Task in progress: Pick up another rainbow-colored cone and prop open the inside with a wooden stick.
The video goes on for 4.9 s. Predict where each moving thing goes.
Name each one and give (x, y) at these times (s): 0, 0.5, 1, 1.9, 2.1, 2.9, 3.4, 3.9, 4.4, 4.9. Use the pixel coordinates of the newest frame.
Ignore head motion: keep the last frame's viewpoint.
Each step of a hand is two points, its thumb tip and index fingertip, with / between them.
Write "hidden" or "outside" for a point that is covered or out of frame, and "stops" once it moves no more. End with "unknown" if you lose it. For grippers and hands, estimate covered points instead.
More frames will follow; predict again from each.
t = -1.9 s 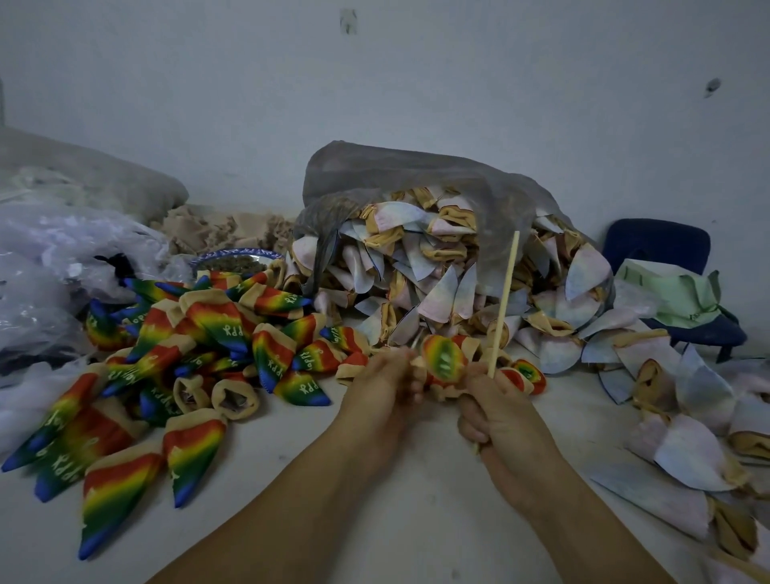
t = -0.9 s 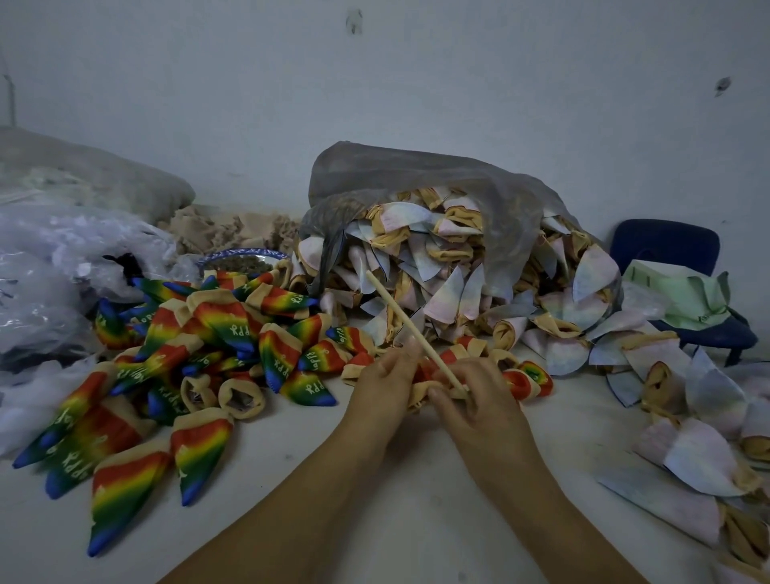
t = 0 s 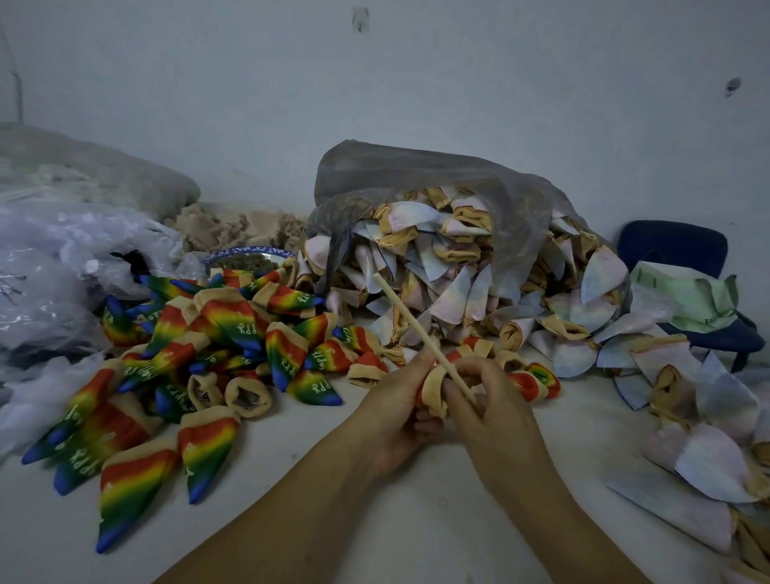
wooden stick: (426, 340) (431, 336) (390, 372) (438, 367) (438, 367) (424, 356) (424, 390) (408, 386) stops
rainbow fabric cone: (434, 391) (421, 394) (444, 435) (440, 392) (437, 398) (356, 347) (380, 364) (367, 358) (373, 360) (368, 354)
left hand: (442, 339)/(463, 380) (423, 339)/(441, 362) (363, 334)/(393, 351) (440, 345)/(468, 373) (452, 350)/(470, 385) (338, 314)/(382, 322) (394, 335)/(402, 330) (383, 319)/(392, 347) (400, 334)/(405, 354) (404, 336)/(403, 364)
right hand: (440, 377)/(442, 372) (447, 376)/(454, 381) (405, 435)/(424, 410) (446, 386)/(443, 374) (443, 391)/(447, 387) (468, 387)/(473, 415) (447, 399)/(448, 415) (432, 399)/(435, 434) (436, 403)/(439, 439) (430, 395)/(433, 432)

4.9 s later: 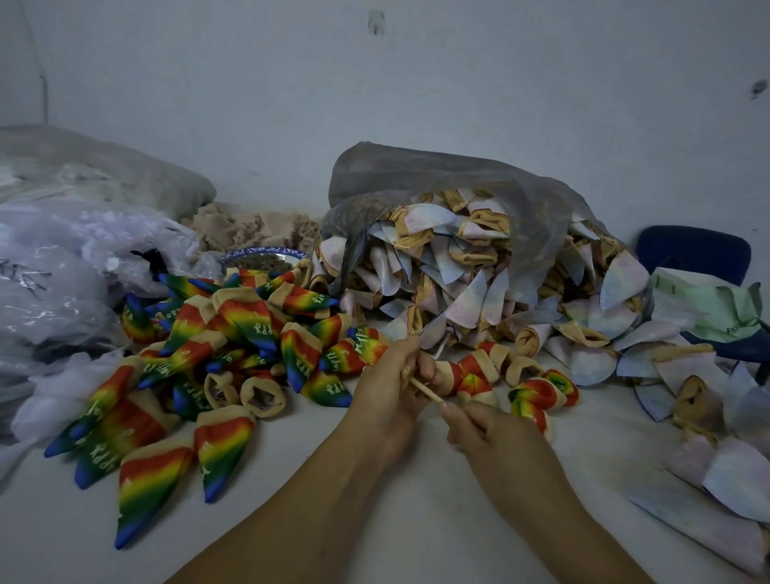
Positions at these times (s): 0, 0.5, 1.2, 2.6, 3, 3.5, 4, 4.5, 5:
wooden stick: (426, 391) (428, 399) (441, 388) (451, 387) (432, 389) (449, 386) (472, 376) (466, 373) (471, 380)
rainbow fabric cone: (384, 356) (385, 351) (391, 350) (402, 352) (388, 346) (401, 347) (410, 341) (407, 341) (413, 352)
left hand: (420, 339)/(419, 368) (431, 345)/(426, 383) (425, 340)/(447, 344) (414, 331)/(432, 332) (390, 325)/(408, 311) (424, 340)/(446, 326) (422, 329)/(432, 383) (434, 336)/(438, 391) (449, 343)/(445, 409)
right hand: (447, 400)/(449, 438) (435, 405)/(437, 445) (463, 398)/(467, 436) (471, 395)/(458, 388) (459, 400)/(443, 391) (468, 398)/(453, 389) (489, 389)/(478, 395) (488, 390)/(473, 386) (486, 392)/(469, 392)

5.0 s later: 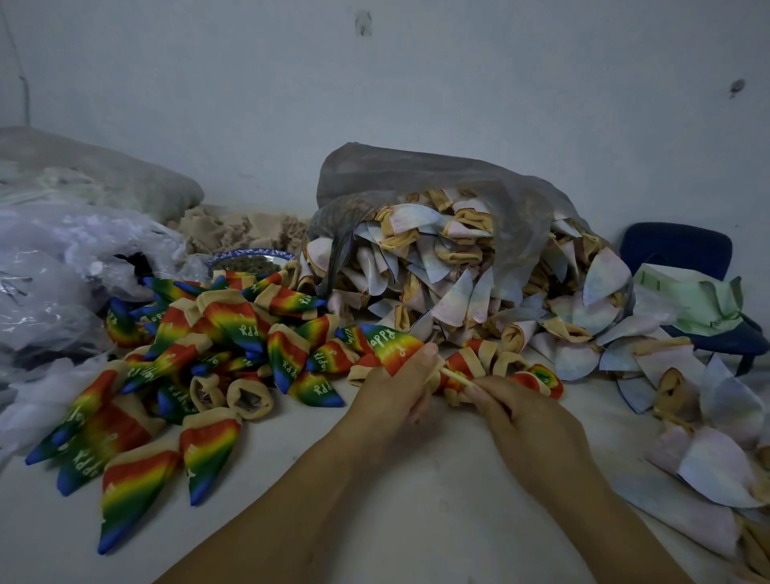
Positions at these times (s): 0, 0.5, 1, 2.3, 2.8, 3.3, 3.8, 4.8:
wooden stick: (456, 377) (459, 368) (484, 328) (448, 336) (461, 325) (416, 368) (419, 390) (417, 378)
rainbow fabric cone: (398, 350) (404, 330) (273, 317) stops
rainbow fabric cone: hidden hidden (435, 375) (449, 380) (458, 387) (365, 342) (369, 366) (366, 342)
left hand: (433, 341)/(430, 406) (415, 336)/(429, 361) (432, 367)/(435, 332) (445, 347)/(469, 361) (456, 369)/(476, 373) (355, 322)/(380, 325) (371, 331)/(377, 326) (390, 324)/(389, 328)
right hand: (470, 388)/(455, 389) (476, 384)/(467, 392) (512, 375)/(501, 385) (456, 382)/(451, 383) (465, 379)/(468, 392) (468, 396)/(455, 399) (453, 399)/(452, 410) (452, 393)/(454, 422)

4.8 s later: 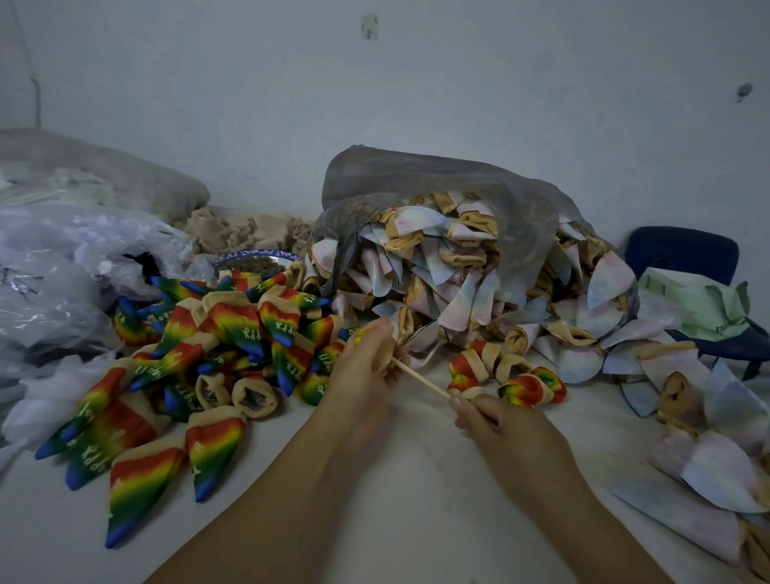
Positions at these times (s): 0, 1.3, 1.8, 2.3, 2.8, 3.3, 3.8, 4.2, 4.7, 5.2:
wooden stick: (421, 379) (408, 386) (419, 374) (440, 376) (435, 379) (452, 381) (448, 377) (442, 382) (459, 378) (462, 366)
rainbow fabric cone: (371, 343) (371, 346) (380, 333) (396, 341) (403, 336) (421, 333) (406, 338) (403, 345) (414, 345) (398, 341)
left hand: (394, 325)/(393, 330) (349, 321)/(390, 342) (356, 313)/(394, 344) (398, 324)/(404, 344) (412, 328)/(415, 362) (434, 334)/(437, 385) (407, 333)/(423, 367) (392, 323)/(421, 349) (408, 331)/(422, 377) (393, 335)/(402, 335)
right hand: (455, 395)/(457, 423) (442, 397)/(446, 439) (451, 393)/(455, 443) (478, 389)/(477, 431) (454, 386)/(455, 441) (462, 378)/(452, 430) (470, 385)/(467, 426) (458, 395)/(454, 401) (469, 385)/(460, 401) (488, 385)/(484, 389)

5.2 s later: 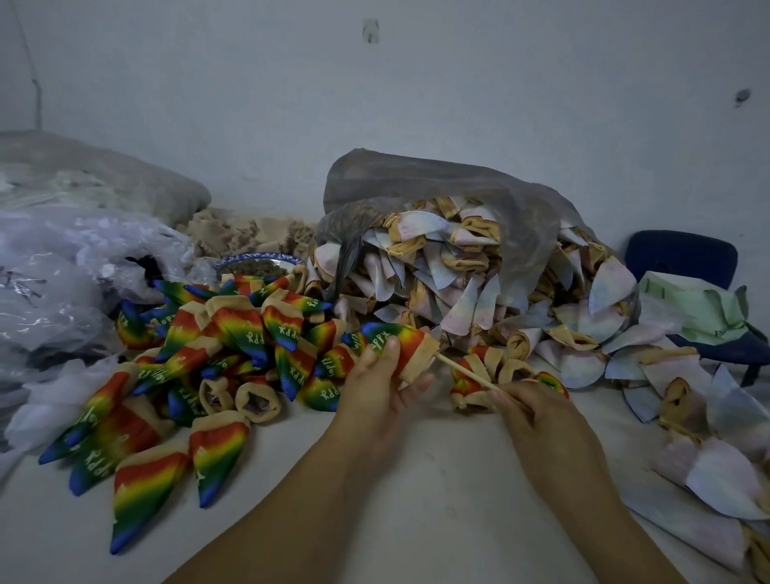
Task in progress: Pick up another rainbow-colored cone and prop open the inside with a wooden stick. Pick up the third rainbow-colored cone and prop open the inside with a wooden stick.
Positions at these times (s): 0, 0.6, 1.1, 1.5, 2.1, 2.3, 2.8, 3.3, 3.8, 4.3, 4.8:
wooden stick: (464, 371) (458, 374) (472, 384) (464, 388) (475, 387) (469, 387) (491, 335) (490, 333) (515, 317) (497, 334) (508, 327)
rainbow fabric cone: (401, 346) (406, 344) (420, 356) (426, 353) (432, 352) (424, 351) (314, 298) stops
rainbow fabric cone: (372, 376) (372, 376) (372, 376) (372, 376) (372, 376) (372, 376) (412, 388) (446, 398) stops
rainbow fabric cone with pale lining: (426, 341) (426, 341) (426, 341) (426, 341) (426, 341) (426, 341) (426, 341) (429, 339) (440, 319) (470, 367) (474, 372)
left hand: (395, 340)/(404, 340) (406, 344)/(419, 341) (426, 343)/(436, 374) (427, 339)/(435, 393) (443, 357)/(449, 379) (449, 354)/(452, 375) (438, 391)/(429, 359) (434, 371)/(436, 347) (417, 325)/(439, 318) (434, 359)/(464, 364) (491, 391)/(476, 347)
right hand: (491, 390)/(486, 394) (480, 390)/(470, 406) (483, 390)/(480, 395) (475, 390)/(463, 417) (483, 389)/(472, 399) (481, 395)/(475, 417) (522, 377)/(504, 411) (520, 377)/(500, 403) (527, 364)/(508, 387) (473, 380)/(475, 370) (493, 375)/(490, 387)

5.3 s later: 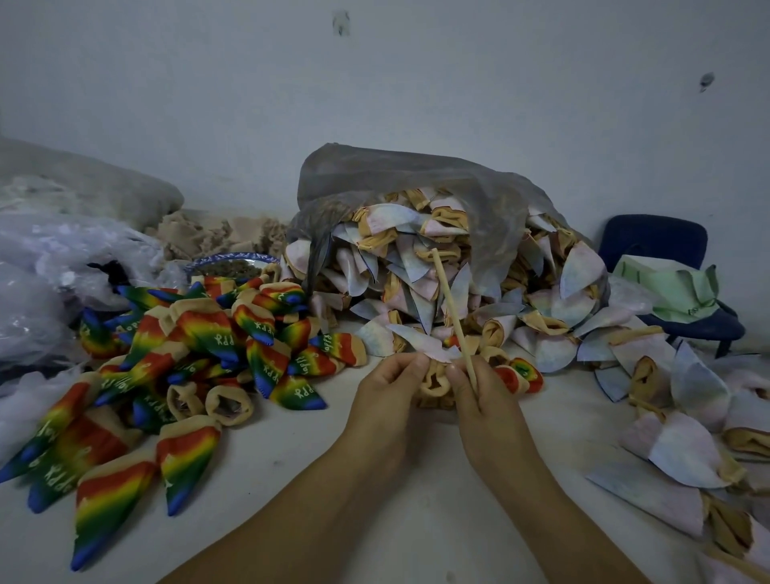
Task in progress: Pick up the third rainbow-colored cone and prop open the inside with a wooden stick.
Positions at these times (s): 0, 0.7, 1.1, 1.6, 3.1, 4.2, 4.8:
wooden stick: (455, 319) (481, 314) (445, 326) (502, 317) (530, 315) (394, 344) (393, 395)
rainbow fabric cone with pale lining: (431, 359) (440, 378) (433, 364) (444, 378) (436, 363) (342, 366) (353, 376)
left hand: (422, 359)/(434, 360) (447, 365)/(461, 364) (426, 349)/(433, 347) (434, 354)/(446, 363) (417, 340)/(436, 348) (317, 325)/(343, 330) (353, 323)/(360, 341)
right hand: (450, 364)/(442, 376) (459, 358)/(450, 367) (434, 366)/(436, 371) (462, 374)/(448, 385) (457, 364)/(449, 370) (436, 383)/(427, 413) (420, 408)/(437, 438)

